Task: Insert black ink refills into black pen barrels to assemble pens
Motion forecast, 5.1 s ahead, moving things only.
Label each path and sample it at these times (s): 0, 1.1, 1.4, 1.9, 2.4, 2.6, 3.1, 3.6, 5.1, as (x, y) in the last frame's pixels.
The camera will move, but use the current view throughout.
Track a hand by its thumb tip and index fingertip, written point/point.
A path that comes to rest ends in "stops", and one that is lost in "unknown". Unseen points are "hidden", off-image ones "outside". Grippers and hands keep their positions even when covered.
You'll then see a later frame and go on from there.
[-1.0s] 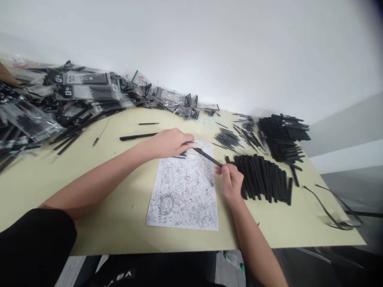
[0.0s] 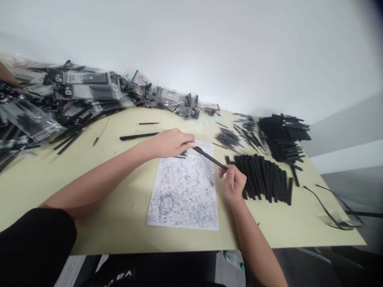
black pen barrel: (214, 160) (224, 156) (222, 156) (221, 157) (221, 157) (221, 157) (221, 157) (221, 157) (214, 160)
black pen cap and tip: (190, 144) (151, 118) (141, 116) (137, 109) (134, 103) (134, 102) (143, 97) (135, 82) (192, 167)
black ink refill: hidden (161, 122) (152, 122) (147, 115) (141, 113) (142, 116) (148, 114) (142, 114) (124, 133)
left hand: (195, 144)/(190, 149) (151, 114)/(144, 120) (147, 112)/(135, 119) (138, 105)/(130, 109) (136, 99)/(124, 97) (137, 98)/(123, 95) (140, 92)/(127, 95) (143, 85)/(131, 87) (196, 160)/(185, 163)
right hand: (229, 168)/(219, 171) (229, 165)/(230, 160) (227, 165)/(229, 160) (227, 165)/(228, 160) (226, 166)/(227, 160) (226, 166)/(227, 160) (226, 165)/(227, 161) (226, 164)/(227, 160) (223, 165)/(221, 163)

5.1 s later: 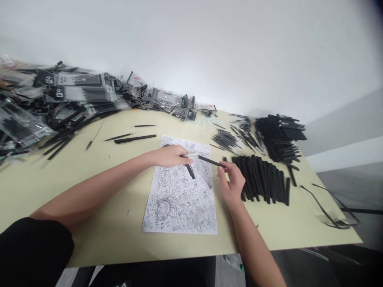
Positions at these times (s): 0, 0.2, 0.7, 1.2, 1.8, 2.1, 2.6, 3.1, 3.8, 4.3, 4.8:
black pen barrel: (212, 162) (212, 172) (209, 175) (212, 173) (224, 168) (227, 167) (227, 166) (227, 166) (223, 168) (216, 168) (228, 160)
black pen cap and tip: (190, 170) (194, 187) (195, 192) (193, 187) (186, 170) (185, 146) (187, 145) (187, 145) (188, 142) (192, 147) (185, 138)
black ink refill: (191, 155) (197, 171) (200, 176) (201, 172) (207, 162) (215, 159) (216, 159) (216, 159) (207, 156) (204, 154) (196, 143)
left hand: (194, 162)/(182, 166) (199, 177)/(185, 179) (201, 182)/(188, 183) (199, 178)/(185, 178) (191, 162)/(180, 164) (186, 139)/(174, 145) (187, 137)/(176, 144) (187, 136)/(177, 144) (185, 133)/(180, 142) (189, 136)/(183, 146) (180, 129)/(177, 138)
right hand: (220, 168)/(219, 165) (214, 174)/(211, 171) (209, 179)/(204, 176) (214, 176)/(211, 176) (230, 171)/(228, 170) (236, 169)/(233, 168) (236, 170)/(233, 168) (237, 170)/(234, 168) (229, 171)/(226, 169) (221, 171)/(220, 170) (240, 168)/(240, 164)

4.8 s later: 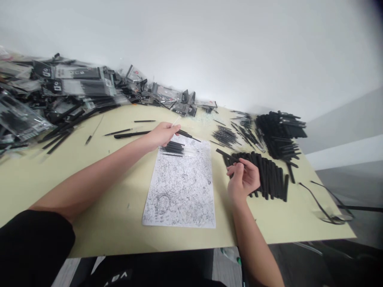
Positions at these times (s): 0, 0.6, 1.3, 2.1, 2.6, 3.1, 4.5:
black pen barrel: (227, 156) (227, 156) (214, 157) (210, 157) (207, 157) (208, 158) (211, 156)
black pen cap and tip: (185, 134) (186, 133) (192, 144) (189, 145) (189, 144) (191, 145) (190, 142)
left hand: (180, 125)/(177, 133) (181, 124)/(178, 133) (191, 133)/(185, 144) (191, 135)/(178, 147) (192, 137)/(179, 145) (194, 138)/(182, 146) (195, 147)/(189, 145)
right hand: (239, 164)/(239, 161) (238, 164)/(238, 161) (222, 166)/(224, 160) (219, 168)/(218, 167) (217, 168)/(217, 166) (218, 167)/(217, 165) (226, 164)/(222, 161)

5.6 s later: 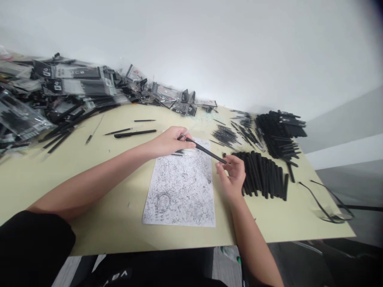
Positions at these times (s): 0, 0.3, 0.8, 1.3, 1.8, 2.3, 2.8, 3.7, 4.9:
black pen barrel: (212, 155) (209, 156) (208, 156) (207, 157) (208, 157) (209, 157) (209, 158) (209, 158) (204, 174)
black pen cap and tip: (190, 141) (190, 142) (189, 143) (189, 144) (190, 144) (191, 144) (192, 146) (188, 144) (190, 171)
left hand: (195, 147)/(188, 144) (195, 148)/(189, 145) (194, 149)/(188, 145) (195, 150)/(188, 145) (195, 152)/(190, 146) (196, 149)/(183, 146) (195, 140)/(182, 150) (196, 150)/(185, 149) (197, 178)/(194, 175)
right hand: (218, 164)/(224, 159) (222, 164)/(218, 168) (218, 164)/(218, 165) (218, 164)/(215, 168) (220, 163)/(216, 174) (221, 162)/(216, 171) (215, 166)/(217, 165) (222, 162)/(218, 174) (200, 175)/(200, 178)

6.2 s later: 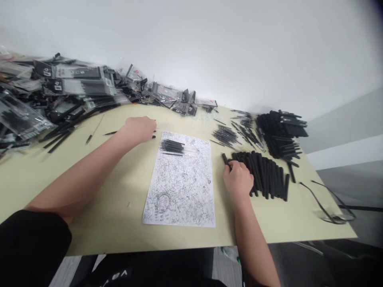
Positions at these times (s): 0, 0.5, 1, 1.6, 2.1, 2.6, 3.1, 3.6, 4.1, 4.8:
black pen barrel: (227, 163) (205, 163) (206, 169) (213, 161) (212, 158) (211, 155) (211, 155) (215, 156) (214, 156) (225, 156)
left hand: (151, 137)/(151, 137) (191, 157)/(193, 149) (194, 160)/(194, 159) (193, 154)/(192, 148) (193, 151)/(186, 153) (193, 149)/(189, 152) (194, 149)/(189, 152) (193, 148)/(187, 153) (193, 148)/(186, 154) (186, 145)/(181, 149)
right hand: (229, 167)/(229, 164) (208, 166)/(206, 162) (205, 168)/(204, 162) (222, 161)/(218, 173) (217, 163)/(219, 164) (224, 161)/(223, 163) (225, 161)/(222, 165) (222, 162)/(225, 160) (227, 159)/(223, 167) (233, 160)/(234, 157)

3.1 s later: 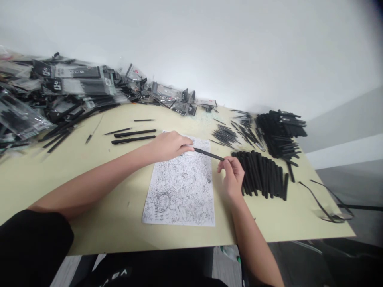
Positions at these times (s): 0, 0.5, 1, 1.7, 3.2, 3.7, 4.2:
black pen barrel: (211, 155) (214, 156) (213, 156) (224, 155) (227, 155) (217, 162) (204, 175)
black pen cap and tip: (187, 147) (189, 147) (189, 147) (189, 145) (110, 77) (182, 136) (192, 180)
black ink refill: hidden hidden hidden (200, 149) (127, 127) stops
left hand: (193, 148)/(188, 152) (193, 148)/(186, 152) (193, 148)/(185, 153) (186, 144)/(181, 149) (126, 88)/(116, 87) (183, 134)/(171, 137) (197, 175)/(183, 175)
right hand: (225, 161)/(222, 165) (222, 162)/(225, 159) (227, 159)/(222, 167) (233, 160)/(233, 157) (237, 159)/(237, 157) (227, 161)/(226, 160) (207, 171)/(205, 169)

